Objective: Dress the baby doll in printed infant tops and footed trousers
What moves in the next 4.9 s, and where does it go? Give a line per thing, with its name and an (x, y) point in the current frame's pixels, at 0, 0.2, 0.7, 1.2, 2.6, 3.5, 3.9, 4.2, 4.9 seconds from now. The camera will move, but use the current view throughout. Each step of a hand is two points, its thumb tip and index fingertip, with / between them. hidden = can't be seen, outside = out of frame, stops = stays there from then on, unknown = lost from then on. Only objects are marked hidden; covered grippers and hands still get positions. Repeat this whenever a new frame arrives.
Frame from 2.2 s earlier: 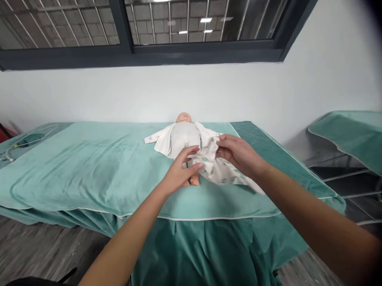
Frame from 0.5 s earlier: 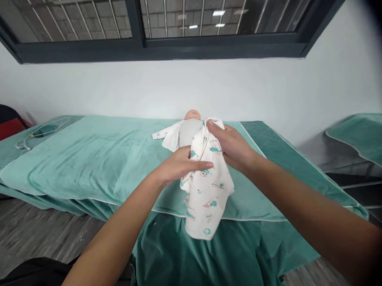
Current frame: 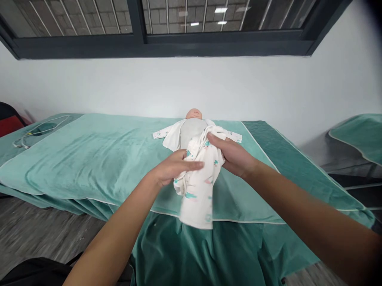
white printed infant trousers: (200, 171) (201, 171) (202, 170) (199, 193) (200, 161) (196, 164) (193, 164) (194, 165) (204, 183)
left hand: (206, 163)/(204, 161) (197, 151)/(199, 146) (205, 155)/(206, 153) (208, 174)/(206, 175) (208, 141)/(204, 143) (196, 149)/(191, 149) (195, 146)/(195, 149) (191, 145)/(193, 147) (197, 179)/(196, 182)
right hand: (207, 134)/(194, 140) (208, 139)/(195, 143) (219, 137)/(205, 137) (208, 183)/(206, 180) (216, 146)/(216, 149) (196, 147)/(199, 148) (191, 148)/(189, 147) (189, 155)/(187, 155) (197, 169)/(195, 168)

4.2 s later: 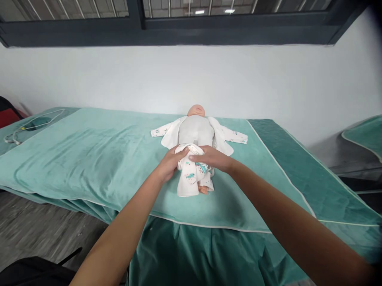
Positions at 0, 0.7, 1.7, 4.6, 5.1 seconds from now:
white printed infant trousers: (194, 170) (205, 191) (193, 181) (195, 166) (194, 166)
left hand: (191, 148)/(193, 148) (196, 188)/(195, 190) (176, 159)/(176, 160) (176, 152)/(174, 161) (170, 150)/(171, 156)
right hand: (188, 158)/(186, 157) (197, 173)/(194, 172) (190, 169)/(189, 167) unknown

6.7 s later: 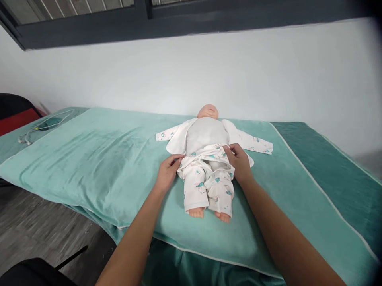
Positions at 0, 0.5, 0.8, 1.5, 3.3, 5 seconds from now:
left hand: (182, 159)/(185, 157) (187, 165)/(183, 164) (185, 161)/(181, 164) (183, 138)/(180, 142) (199, 144)/(200, 142) (193, 138)/(192, 138)
right hand: (223, 145)/(226, 152) (223, 163)/(226, 156) (222, 159)/(226, 154) (230, 145)/(228, 149) (216, 151)/(219, 147) (224, 139)/(226, 139)

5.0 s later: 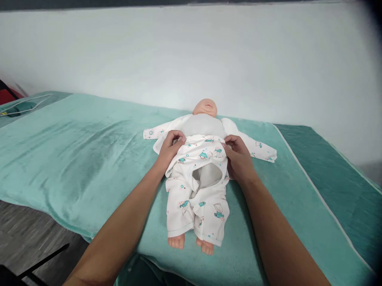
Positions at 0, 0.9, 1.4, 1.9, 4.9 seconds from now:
white printed infant trousers: (198, 184) (197, 179) (198, 178) (201, 175) hidden
baby doll in open white top: (201, 153) (201, 153) (200, 146) (202, 144) hidden
left hand: (185, 138)/(183, 138) (185, 127)/(181, 128) (188, 123)/(187, 125) (186, 118)/(186, 121) unknown
right hand: (222, 143)/(225, 141) (216, 134)/(219, 135) (213, 125)/(217, 132) (213, 121)/(214, 126) unknown

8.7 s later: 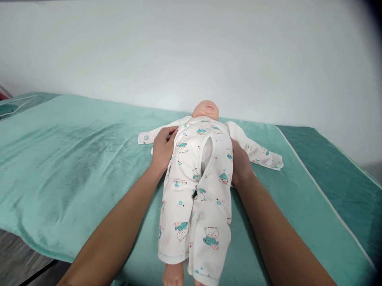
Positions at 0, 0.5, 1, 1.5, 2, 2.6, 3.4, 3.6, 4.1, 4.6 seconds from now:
white printed infant trousers: (198, 189) (197, 188) (196, 188) (197, 189) (197, 188) (196, 179) (193, 180) (191, 191) (194, 184) (194, 188)
left hand: (178, 131)/(181, 129) (190, 124)/(186, 126) (189, 124)/(185, 127) (186, 122)/(185, 124) (188, 121)/(184, 127) (173, 142)/(178, 135) (154, 207)/(161, 211) (150, 205)/(159, 208) (151, 203)/(159, 207) (153, 204)/(162, 207)
right hand: (223, 137)/(216, 137) (218, 139)/(215, 145) (220, 136)/(217, 141) (227, 132)/(225, 137) (214, 126)/(217, 129) (226, 137)/(222, 129) (180, 258)/(174, 261) outside (182, 282)/(174, 272) outside

